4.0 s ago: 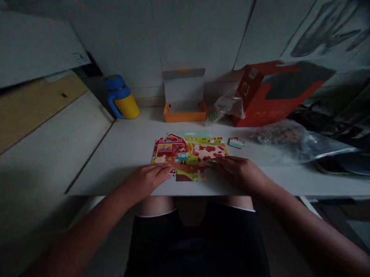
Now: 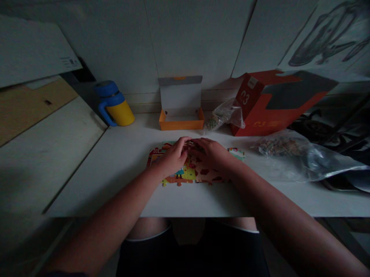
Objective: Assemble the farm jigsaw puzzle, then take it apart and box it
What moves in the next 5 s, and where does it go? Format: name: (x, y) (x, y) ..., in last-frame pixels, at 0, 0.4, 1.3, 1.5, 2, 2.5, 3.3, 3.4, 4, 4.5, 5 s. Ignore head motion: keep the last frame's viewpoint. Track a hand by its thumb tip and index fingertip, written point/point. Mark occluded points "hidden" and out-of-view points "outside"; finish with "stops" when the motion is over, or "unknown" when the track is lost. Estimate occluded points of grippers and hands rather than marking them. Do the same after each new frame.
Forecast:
stack of mint-green puzzle pieces: hidden hidden hidden hidden (205, 143) (205, 142) (205, 138) (206, 143) (206, 150) stops
left hand: (185, 152)/(192, 139) (188, 153)/(192, 135) (165, 139)/(167, 138) (156, 141)/(155, 144) (171, 153)/(164, 143) (171, 150)/(164, 140) (171, 148)/(166, 142) (171, 151)/(166, 145) (169, 161)/(167, 151) (170, 161)/(168, 151) (171, 163)/(172, 151)
right hand: (192, 150)/(189, 142) (199, 147)/(195, 142) unknown

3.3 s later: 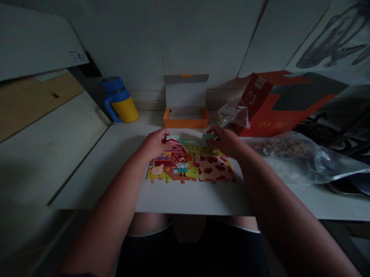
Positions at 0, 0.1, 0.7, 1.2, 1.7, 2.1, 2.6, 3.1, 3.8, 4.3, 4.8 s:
stack of mint-green puzzle pieces: (209, 137) (210, 142) (209, 149) (209, 149) (208, 150) (208, 148) (206, 150) (210, 147) (194, 155) (188, 145) (187, 144)
left hand: (174, 145)/(170, 140) (174, 148)/(170, 143) (173, 158)/(170, 149) (173, 158)/(172, 149) (174, 160)/(175, 148) (172, 160)/(174, 149) (177, 161)/(181, 149) (177, 160)/(182, 150) (174, 149)/(178, 144) (182, 147)/(193, 139) (180, 151)/(191, 134)
right hand: (208, 142)/(207, 136) (208, 146)/(207, 141) (207, 158)/(207, 149) (206, 158)/(205, 148) (205, 160)/(206, 149) (206, 158)/(202, 147) (204, 157)/(197, 150) (209, 153)/(203, 147) (189, 160)/(185, 156) (188, 150)/(192, 143) (188, 147)/(186, 143)

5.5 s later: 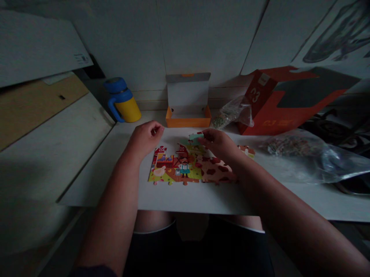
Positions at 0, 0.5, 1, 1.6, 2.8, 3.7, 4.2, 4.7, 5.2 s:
stack of mint-green puzzle pieces: (197, 137) (227, 121) (242, 135) (201, 143) (249, 150) stops
stack of yellow-green puzzle pieces: hidden hidden hidden hidden hidden (194, 150) (193, 151) (196, 142) (196, 137)
left hand: (164, 130)/(163, 131) (185, 151)/(188, 153) (185, 153)/(188, 151) (197, 151)/(194, 153) (181, 144)/(182, 145) (186, 160)/(182, 149) (186, 156)/(186, 151) (184, 144)/(188, 143) (190, 139)/(188, 138)
right hand: (199, 140)/(199, 140) (225, 121)/(227, 123) (244, 133)/(240, 129) (199, 146)/(199, 142) (242, 146)/(243, 145) (197, 159)/(199, 149) (201, 153)/(202, 148) (199, 144)/(202, 134) (198, 137)/(205, 140)

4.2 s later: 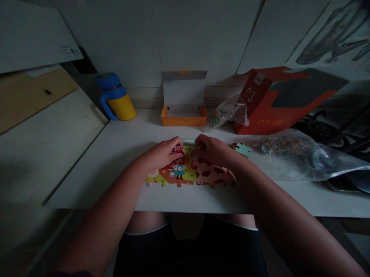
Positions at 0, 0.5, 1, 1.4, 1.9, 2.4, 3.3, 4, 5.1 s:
stack of yellow-green puzzle pieces: (188, 150) (192, 141) (191, 136) (190, 138) (202, 128) (200, 133) (183, 150) (183, 149) (219, 153)
left hand: (181, 155)/(181, 150) (179, 143)/(184, 142) (185, 138)/(183, 137) (188, 137)/(185, 140) (177, 133)/(176, 135) (154, 161)/(153, 149) (173, 157)/(172, 156) (179, 160)/(186, 138) (187, 176)/(188, 157)
right hand: (196, 152)/(198, 147) (194, 143)/(197, 133) (193, 136)/(201, 139) (192, 137)/(195, 138) (203, 128)/(206, 130) (199, 132)/(202, 132) (185, 153)/(184, 151) (185, 153)/(179, 143) (218, 160)/(219, 156)

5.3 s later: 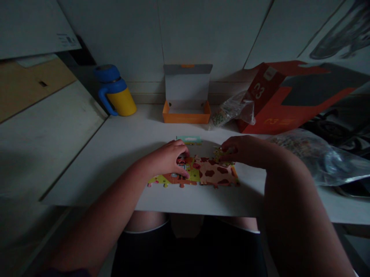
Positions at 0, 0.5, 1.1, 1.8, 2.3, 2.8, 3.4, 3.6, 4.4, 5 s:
stack of yellow-green puzzle pieces: (223, 152) (222, 151) (200, 134) (194, 141) (204, 141) (199, 141) (199, 132) (196, 133) (196, 138) (197, 132)
left hand: (189, 175)/(188, 159) (188, 174)/(187, 159) (186, 145)/(189, 144) (186, 147)/(192, 146) (178, 141)/(179, 135) (183, 147)/(178, 140) (190, 138)/(189, 135) (192, 136)/(188, 135) (187, 146)/(184, 140) (186, 130)/(188, 127)
right hand: (220, 159)/(222, 155) (219, 155)/(224, 154) (198, 136)/(200, 137) (195, 143)/(193, 133) (204, 143)/(202, 141) (200, 143)/(201, 142) (199, 131)/(197, 130) (196, 133)/(195, 133) (192, 137)/(198, 144) (197, 132)/(196, 134)

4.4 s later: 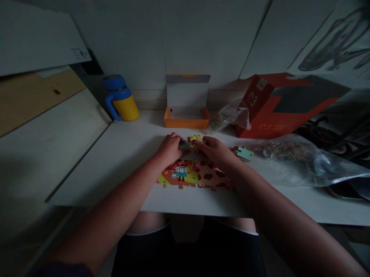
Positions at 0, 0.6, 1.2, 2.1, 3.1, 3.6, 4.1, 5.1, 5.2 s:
farm jigsaw puzzle: (190, 174) (190, 174) (190, 174) (190, 174) (190, 174) (188, 173) (174, 173) (168, 173) (167, 173)
stack of yellow-green puzzle pieces: (196, 142) (197, 136) (207, 141) (252, 157) hidden hidden hidden hidden hidden
yellow-green edge puzzle piece: hidden hidden (232, 177) (232, 177) (232, 177) (230, 176) (215, 177) (252, 177) (252, 177)
left hand: (187, 150)/(185, 144) (187, 135)/(189, 131) (186, 137)/(185, 137) (184, 143)/(183, 145) (173, 145)/(172, 147) (176, 148)/(175, 150) (194, 175)/(197, 164) (197, 194)/(197, 172) (197, 194)/(197, 172)
right hand: (192, 141)/(197, 148) (197, 137)/(196, 139) (200, 144)/(202, 140) (251, 160)/(251, 158) unknown

